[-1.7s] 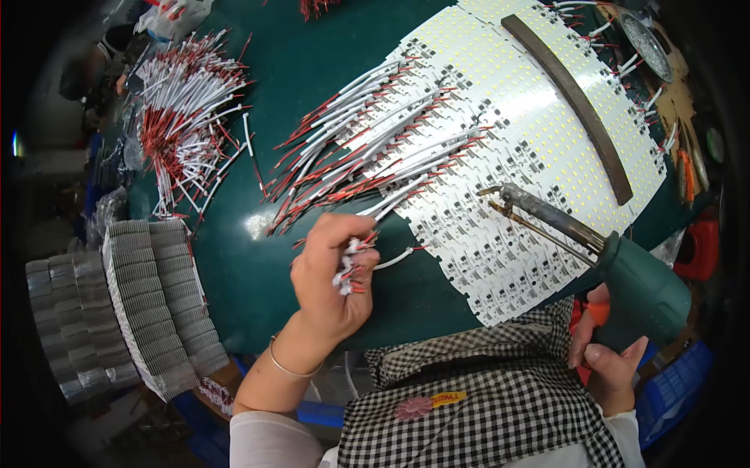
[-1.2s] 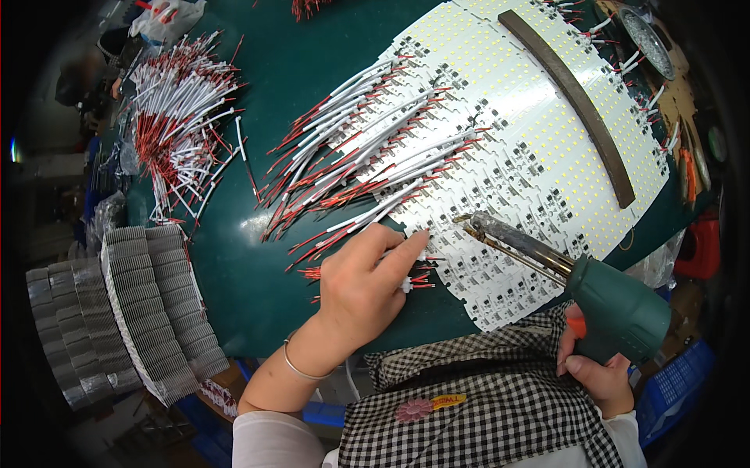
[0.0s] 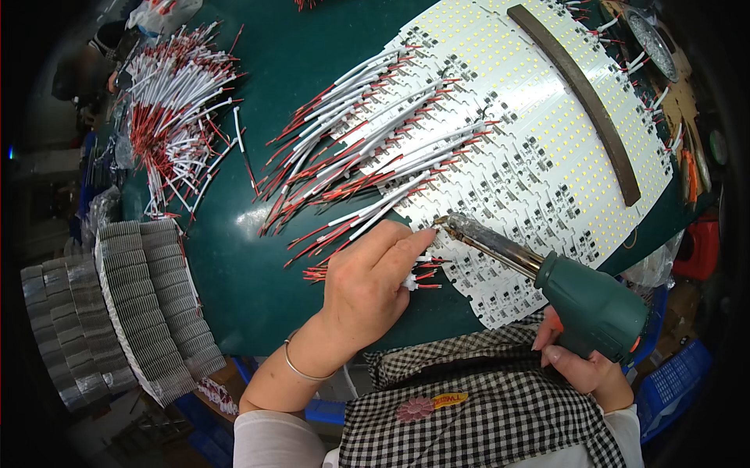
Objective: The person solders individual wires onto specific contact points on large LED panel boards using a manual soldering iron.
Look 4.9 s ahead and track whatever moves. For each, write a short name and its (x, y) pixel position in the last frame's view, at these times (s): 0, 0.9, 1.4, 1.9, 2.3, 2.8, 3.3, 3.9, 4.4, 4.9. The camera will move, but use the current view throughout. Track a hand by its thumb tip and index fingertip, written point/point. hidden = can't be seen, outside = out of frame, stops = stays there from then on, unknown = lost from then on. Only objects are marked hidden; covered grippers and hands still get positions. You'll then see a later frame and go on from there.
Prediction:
green soldering gun: (560, 278) (592, 295) (567, 297) (595, 291) (641, 280) (610, 278) (598, 283) (592, 283) (584, 282) (574, 276)
left hand: (390, 269)/(431, 235) (391, 261)/(430, 234) (399, 259)/(433, 238) (402, 267)/(435, 238) (409, 249)/(428, 233) (400, 246)/(431, 218) (404, 254)/(438, 225) (400, 262)/(442, 228) (403, 255)/(435, 229) (408, 257)/(438, 225)
right hand: (548, 352)/(545, 310) (564, 365)/(570, 308) (550, 364)/(549, 329) (560, 362)/(573, 310) (593, 357)/(611, 293) (581, 355)/(588, 296) (570, 357)/(576, 297) (563, 360)/(569, 302) (561, 355)/(565, 302) (558, 349)/(563, 313)

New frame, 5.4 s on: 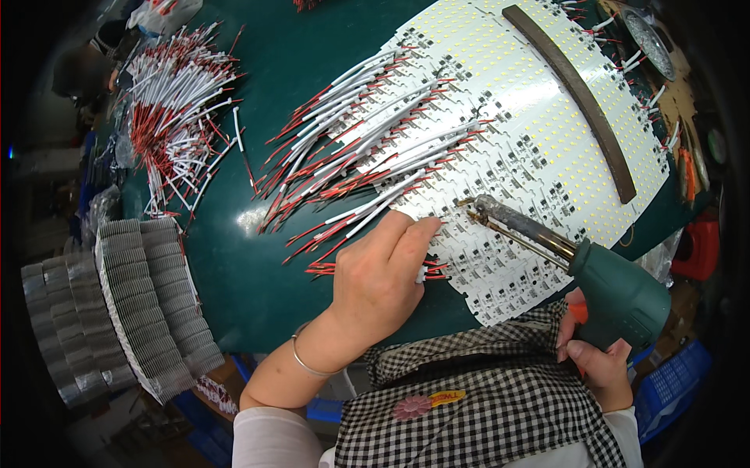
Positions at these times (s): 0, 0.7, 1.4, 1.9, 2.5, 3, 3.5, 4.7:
green soldering gun: (594, 266) (586, 295) (588, 293) (572, 296) (610, 278) (677, 275) (631, 276) (609, 278)
small bunch of red and white wires: (401, 271) (396, 269) (401, 271) (401, 272) (400, 272) (346, 262) (405, 251) (424, 276)
left hand: (405, 252)/(433, 223) (403, 259)/(439, 231) (411, 261)/(442, 231) (414, 258)/(442, 231) (411, 258)/(442, 231) (349, 207)/(355, 189) (417, 221)/(427, 200) (412, 255)/(447, 217)
right hand: (564, 345)/(573, 288) (560, 363)/(567, 315) (555, 364)/(564, 318) (551, 360)/(550, 324) (575, 356)/(582, 296) (630, 348)/(648, 284) (597, 351)/(606, 292) (577, 355)/(588, 297)

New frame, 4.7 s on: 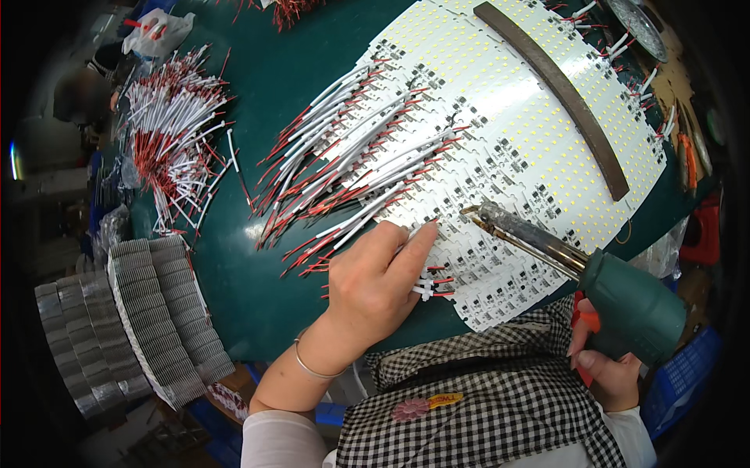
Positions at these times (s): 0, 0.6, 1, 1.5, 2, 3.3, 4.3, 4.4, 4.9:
green soldering gun: (606, 278) (573, 278) (568, 274) (603, 276) (584, 292) (623, 274) (612, 270) (606, 272) (587, 269)
small bunch of red and white wires: (412, 284) (411, 281) (412, 280) (410, 272) (410, 274) (401, 258) (414, 273) (416, 269) (419, 268)
left hand: (401, 264)/(431, 227) (408, 253)/(430, 224) (409, 251)/(430, 222) (398, 254)/(428, 221) (398, 259)/(436, 230) (398, 233)/(420, 170) (399, 251)/(439, 210) stops
right hand: (572, 359)/(585, 298) (554, 354)/(554, 302) (553, 350)/(554, 303) (571, 355)/(580, 295) (557, 364)/(564, 324) (580, 358)/(599, 296) (577, 357)/(586, 297) (574, 357)/(582, 297) (564, 352)/(567, 296)

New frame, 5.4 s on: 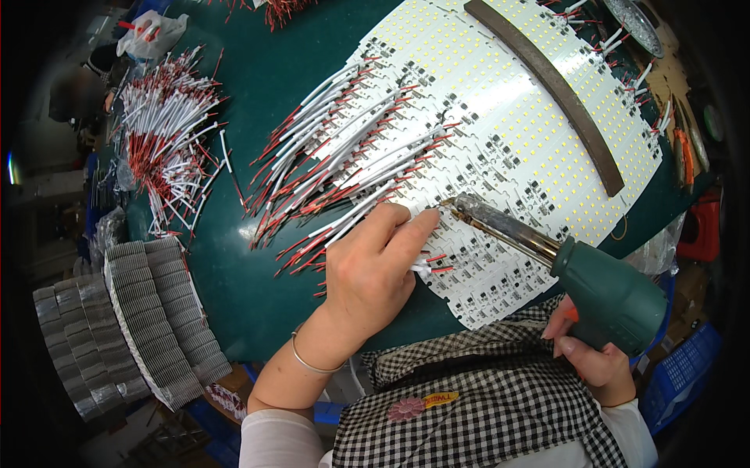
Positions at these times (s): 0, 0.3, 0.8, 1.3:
green soldering gun: (575, 266) (565, 263) (603, 262) (589, 281)
left hand: (398, 247)/(432, 215) (399, 248)/(432, 216) (396, 244)/(432, 211) (410, 236)/(436, 221)
right hand: (557, 345)/(559, 298) (555, 335)/(560, 295) (576, 339)/(584, 273) (560, 355)/(570, 294)

